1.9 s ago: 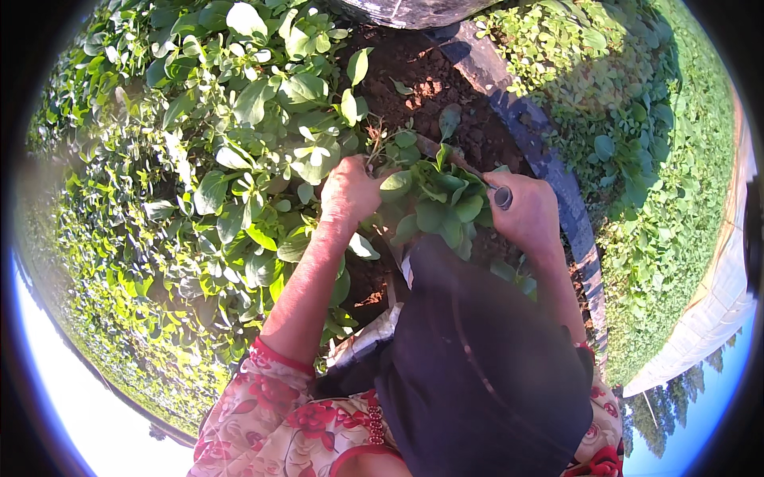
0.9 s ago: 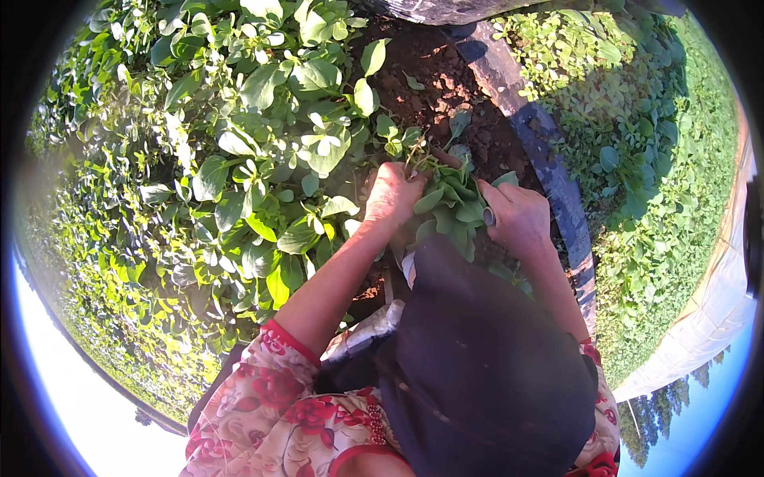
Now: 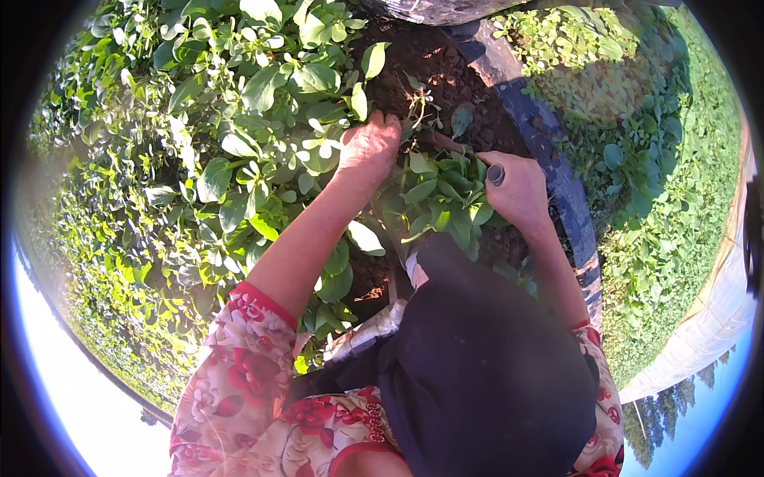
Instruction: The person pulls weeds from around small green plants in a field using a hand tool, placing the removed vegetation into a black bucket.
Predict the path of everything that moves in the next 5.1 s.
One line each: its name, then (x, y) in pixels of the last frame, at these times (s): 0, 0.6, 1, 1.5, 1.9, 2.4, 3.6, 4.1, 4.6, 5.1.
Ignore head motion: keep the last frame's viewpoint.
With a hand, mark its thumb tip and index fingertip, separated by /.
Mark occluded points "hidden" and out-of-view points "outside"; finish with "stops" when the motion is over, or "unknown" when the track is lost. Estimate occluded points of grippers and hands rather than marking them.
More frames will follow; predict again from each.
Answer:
metal hand weeding tool: (463, 151) (461, 143) (442, 150) (444, 145) (425, 155) (399, 145) (441, 137) (418, 138) (443, 110) (408, 88)
tangled weed clump: (368, 124) (357, 127) (359, 126) (338, 128) (375, 185) (362, 165) (379, 160) (379, 160) (379, 160) hidden
left hand: (385, 140)/(387, 125) (375, 145)/(362, 132) (376, 143)/(363, 132) (331, 153)/(316, 145) (355, 218)/(351, 198) (361, 190)/(344, 186) (352, 180)/(350, 165) (351, 181)/(350, 164) (340, 196)/(339, 181) (338, 182)/(328, 175)
right hand: (491, 170)/(482, 157) (487, 170)/(484, 156) (471, 161)/(458, 151) (483, 152)/(478, 147) (465, 163)/(449, 153) (427, 141)/(411, 137) (474, 170)/(459, 148) (447, 162)/(432, 142) (485, 140)/(472, 123) (445, 78)/(437, 73)

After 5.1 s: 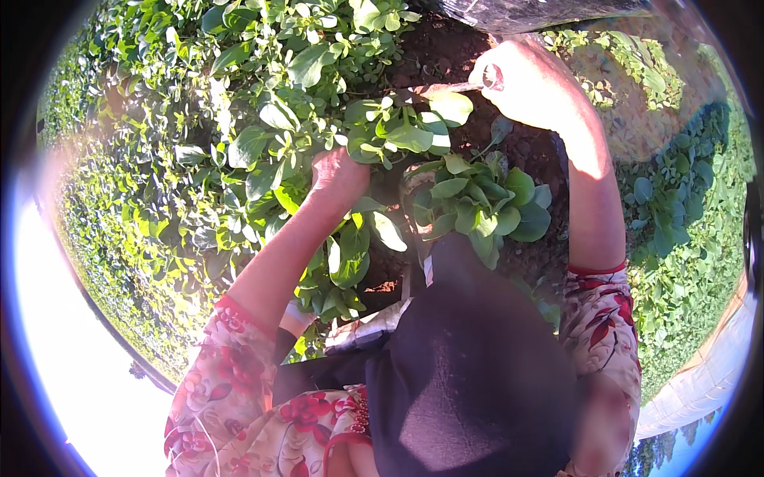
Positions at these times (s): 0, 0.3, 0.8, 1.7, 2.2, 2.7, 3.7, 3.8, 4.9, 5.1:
metal hand weeding tool: (454, 87) (449, 95) (448, 74) (415, 81) (459, 79) (432, 78) (414, 105) (414, 104) (395, 93) (422, 95)
left hand: (370, 170)/(361, 162) (357, 147)/(381, 118) (353, 135)/(368, 102) (389, 164)/(401, 134) (382, 163)/(381, 112) (367, 149)/(368, 150) (370, 151)/(379, 136) (366, 154)/(375, 140) (361, 116)/(365, 108) (348, 124)/(374, 93)
right hand: (492, 83)/(485, 78) (498, 101)/(490, 101) (490, 82)/(480, 80) (440, 95)/(444, 84) (472, 81)/(471, 78) (457, 83)/(467, 75) (432, 125)/(430, 116) (435, 132)/(431, 120) (422, 127)/(422, 123) (447, 130)/(449, 128)

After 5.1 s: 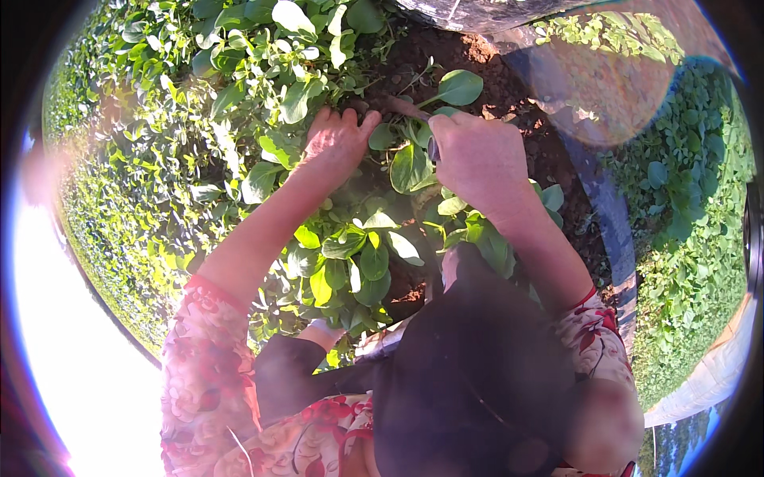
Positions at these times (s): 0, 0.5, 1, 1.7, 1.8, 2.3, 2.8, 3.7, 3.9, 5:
metal hand weeding tool: (415, 113) (442, 81) (407, 77) (454, 65) (454, 64) (429, 70) (444, 85) (416, 66) (393, 98) (396, 82)
left hand: (351, 146)/(371, 111) (361, 100)/(359, 61) (354, 96)/(355, 90) (371, 76)/(382, 59) (370, 73)/(383, 48) (379, 72)/(380, 51) (345, 145)/(358, 122) (336, 132)/(338, 122) (330, 136)/(333, 125) (318, 133)/(321, 112)
right hand: (446, 145)/(448, 143) (475, 94)/(465, 82) (427, 87)/(424, 84) (483, 85)/(477, 73) (477, 78)/(473, 67) (452, 100)/(443, 80) (487, 108)/(473, 94) (422, 74)/(416, 72) (419, 108)/(416, 101) (436, 86)/(420, 77)

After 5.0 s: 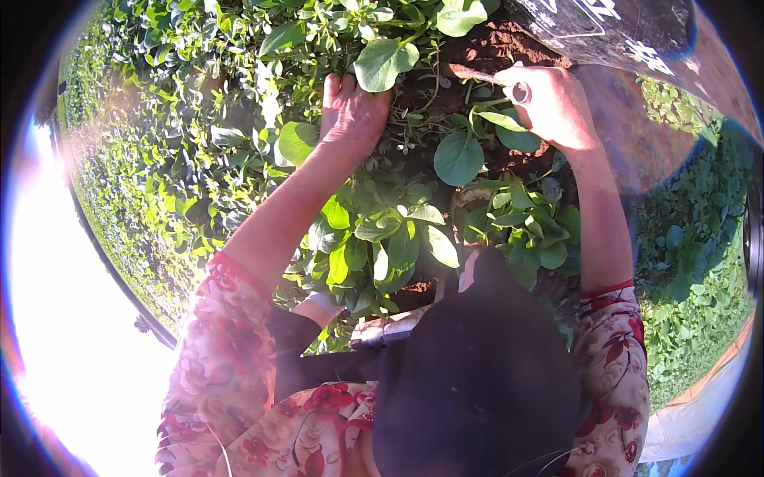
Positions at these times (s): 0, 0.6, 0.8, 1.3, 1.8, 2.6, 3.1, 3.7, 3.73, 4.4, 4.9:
metal hand weeding tool: (480, 75) (459, 60) (446, 80) (488, 75) (444, 76) (411, 101) (401, 72) (437, 71) (442, 68) (443, 53) (443, 64)
large bunch of leafy weeds: (352, 60) (352, 60) (352, 60) (346, 77) (329, 104) (324, 95) (325, 77) (315, 60) (319, 51) (341, 55) (360, 9)
left hand: (375, 99)/(384, 78) (384, 82)/(379, 72) (378, 96)/(376, 87) (370, 109)/(371, 102) (366, 116)/(363, 97) (359, 114)/(357, 108) (342, 108)/(336, 99) (344, 96)/(346, 85) (346, 88)/(349, 78) (357, 100)/(365, 69) (381, 63)/(386, 38)
right hand: (519, 94)/(504, 79) (458, 66)/(451, 60) (464, 93)/(447, 79) (483, 87)/(474, 70) (447, 80)/(443, 71) (424, 100)/(418, 92) (395, 73)/(401, 71) (451, 84)/(435, 64) (456, 79)/(441, 58) (473, 78)/(464, 61) (441, 71)/(443, 59)

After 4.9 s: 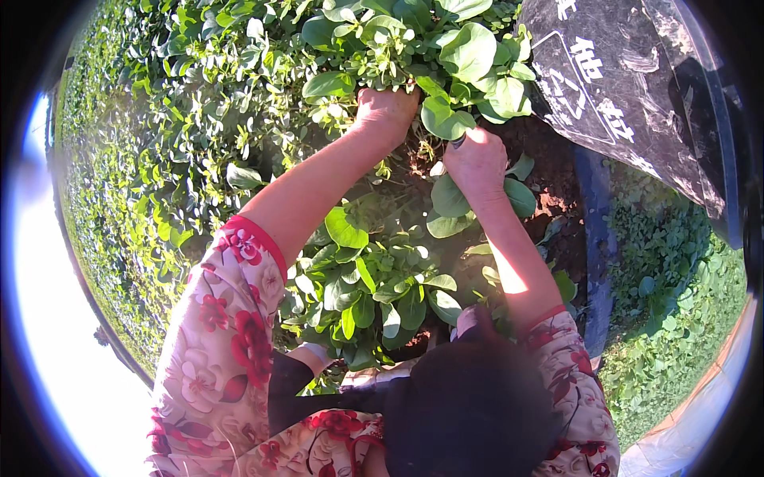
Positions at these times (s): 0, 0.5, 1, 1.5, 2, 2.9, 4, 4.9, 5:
metal hand weeding tool: (456, 140) (460, 146) (476, 171) (469, 199) (471, 261) (470, 264) (471, 238) (472, 247) (472, 247)
large bunch of leafy weeds: (384, 72) (371, 89) (343, 153) hidden hidden hidden hidden hidden hidden
left hand: (397, 131)/(403, 105) (386, 133)/(389, 130) (351, 179)/(333, 174) unknown
right hand: (454, 146)/(457, 135) (465, 161)/(459, 141) (504, 207)/(498, 185) (496, 238)/(498, 219) (504, 294)/(501, 275) (474, 274)/(474, 260) (461, 245)/(462, 240) (479, 257)/(477, 247) (478, 256)/(478, 243)

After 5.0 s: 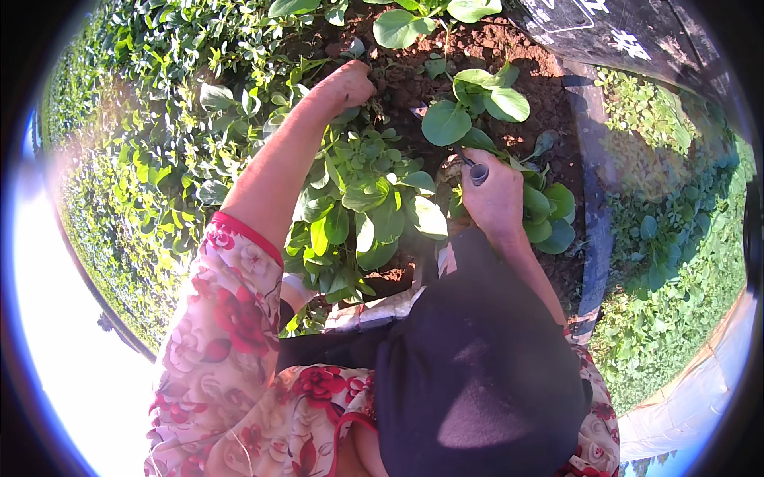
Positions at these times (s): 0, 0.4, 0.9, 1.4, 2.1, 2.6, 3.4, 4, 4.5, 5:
metal hand weeding tool: (461, 155) (433, 111) (441, 139) (445, 144) (436, 144) (446, 139) (453, 150) (477, 166) (459, 182) (455, 169)
small handful of weed sprouts: hidden hidden hidden hidden (381, 85) (367, 58) (371, 60) (401, 110) (394, 111) (374, 98)
left hand: (377, 90)/(374, 83) (377, 87)/(379, 79) (375, 95)/(368, 85) (373, 80)/(366, 79) (379, 107)/(363, 91) (375, 73)/(363, 59) (368, 78)/(366, 73) (394, 95)/(397, 86) (407, 162)/(397, 150) (371, 122)/(371, 113)
right hand: (467, 166)/(468, 152) (457, 140)/(455, 127) (452, 161)/(451, 154) (456, 161)/(456, 148) (447, 162)/(448, 154) (464, 166)/(461, 148) (462, 166)/(461, 147) (498, 186)/(491, 168) (479, 202)/(471, 185) (483, 192)/(476, 181)

